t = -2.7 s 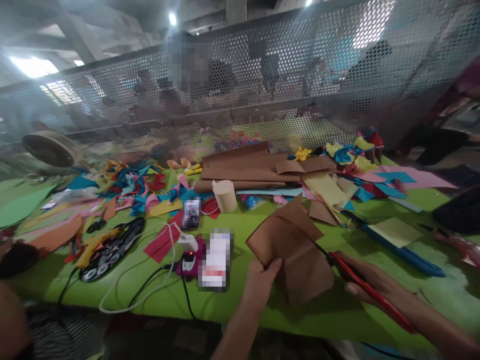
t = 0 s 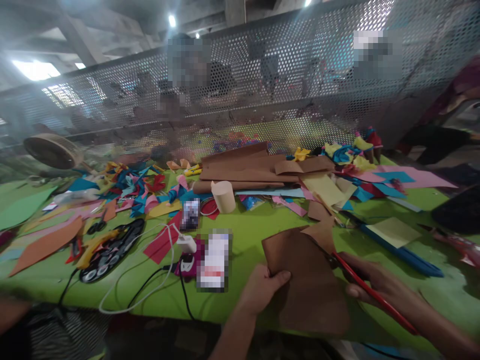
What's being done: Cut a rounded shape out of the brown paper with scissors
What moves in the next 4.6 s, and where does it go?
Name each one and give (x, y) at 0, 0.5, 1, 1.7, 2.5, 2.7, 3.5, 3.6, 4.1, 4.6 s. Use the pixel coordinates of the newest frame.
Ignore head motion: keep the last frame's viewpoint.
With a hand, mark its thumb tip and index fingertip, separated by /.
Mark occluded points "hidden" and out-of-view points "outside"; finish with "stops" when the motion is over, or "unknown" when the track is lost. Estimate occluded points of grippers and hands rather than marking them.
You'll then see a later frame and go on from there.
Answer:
brown paper sheet: (307, 278) (311, 283) (313, 285) (277, 239) (268, 235) stops
red and yellow handled scissors: (354, 276) (358, 276) (362, 276) (346, 245) (339, 250) (332, 257) (329, 260) (329, 260) (332, 260) (336, 261)
brown paper offcut: hidden hidden hidden (329, 255) (316, 255) stops
left hand: (295, 274)/(296, 272) (298, 279)/(298, 278) (300, 279)/(298, 278) (279, 250)/(275, 248) (277, 247)/(276, 251) (276, 245)/(277, 247) (274, 245)/(274, 246) (275, 245)/(274, 247) (274, 245)/(271, 246) (272, 245)/(267, 245)

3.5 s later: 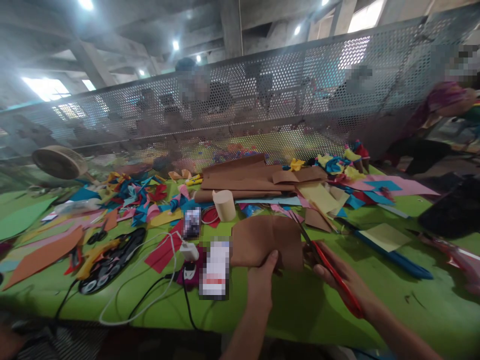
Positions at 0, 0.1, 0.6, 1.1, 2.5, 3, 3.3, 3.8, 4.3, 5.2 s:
red and yellow handled scissors: (327, 264) (327, 264) (329, 264) (333, 265) (341, 268) (338, 270) (337, 270) (338, 269) (342, 270) (328, 271)
left hand: (275, 251)/(274, 253) (275, 251)/(274, 253) (274, 251)/(272, 252) (273, 251)/(268, 252) (272, 247)/(265, 247) (276, 248)/(269, 249) (276, 248)/(270, 247) (275, 248)/(270, 247) (274, 247)/(268, 247) (272, 246)/(266, 246)
right hand: (310, 265)/(300, 244) (311, 265)/(301, 244) (312, 265)/(301, 250) (316, 266)/(305, 255) (329, 274)/(318, 252) (323, 273)/(310, 252) (320, 270)/(308, 254) (320, 271)/(311, 263) (323, 273)/(318, 270) (310, 271)/(301, 252)

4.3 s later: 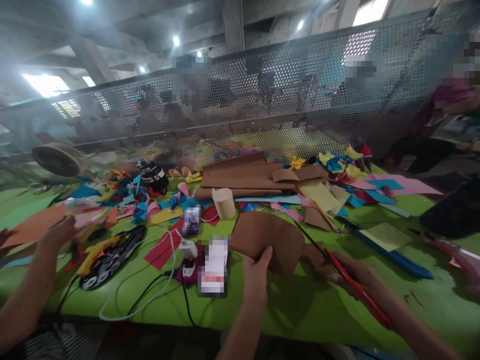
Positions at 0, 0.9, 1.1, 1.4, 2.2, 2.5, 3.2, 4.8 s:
brown paper sheet: (267, 238) (265, 237) (265, 237) (266, 239) (266, 240) (267, 240) (275, 242) (284, 246)
red and yellow handled scissors: (341, 269) (327, 270) (326, 269) (326, 269) (332, 269) (337, 271) (347, 274) (341, 262)
left hand: (273, 246)/(267, 245) (271, 244)/(265, 244) (272, 245)/(266, 245) (273, 245)/(271, 249) (275, 247)/(268, 246) (275, 247)/(267, 245) (280, 250)/(271, 245) (289, 257)/(283, 254)
right hand: (322, 272)/(317, 268) (309, 269)/(300, 250) (308, 268)/(300, 250) (309, 267)/(300, 248) (313, 268)/(305, 257) (316, 270)/(312, 266) (330, 277)/(322, 271) (333, 247)/(324, 235)

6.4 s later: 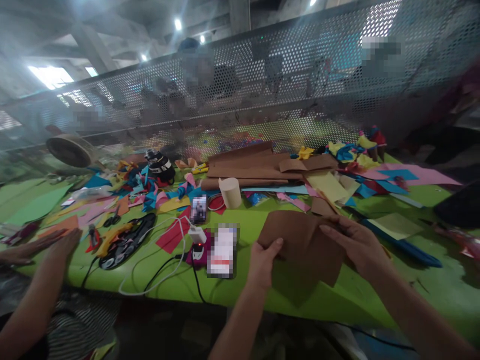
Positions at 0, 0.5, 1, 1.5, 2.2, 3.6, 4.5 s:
brown paper sheet: (301, 247) (310, 240) (301, 236) (292, 233) (297, 237) (298, 234) (304, 243)
left hand: (284, 239)/(278, 236) (282, 239)/(277, 236) (291, 232)/(288, 234) (288, 232)/(285, 233) (287, 231)/(286, 232) (287, 229)/(288, 220) (296, 235)/(302, 229)
right hand: (320, 227)/(316, 223) (321, 230)/(314, 225) (317, 227)/(311, 217) (338, 222)/(329, 229) (309, 236)/(307, 236) (304, 229)/(297, 229) (307, 227)/(304, 227)

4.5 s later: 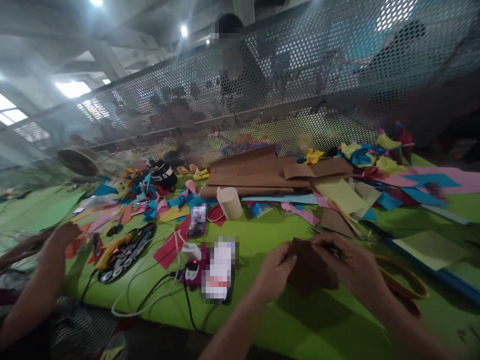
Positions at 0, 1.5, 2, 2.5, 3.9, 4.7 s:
brown paper sheet: (311, 267) (306, 270) (298, 260) (303, 263) (314, 271) (306, 240)
left hand: (300, 257)/(309, 250) (307, 261)/(309, 251) (285, 238)/(286, 240) (291, 242)/(292, 244) (292, 248)/(290, 254) (290, 242)/(281, 243)
right hand: (315, 247)/(310, 247) (308, 249)/(312, 258) (307, 247)/(307, 247) (303, 250)/(304, 252) (309, 246)/(308, 249) (310, 241)/(305, 238)

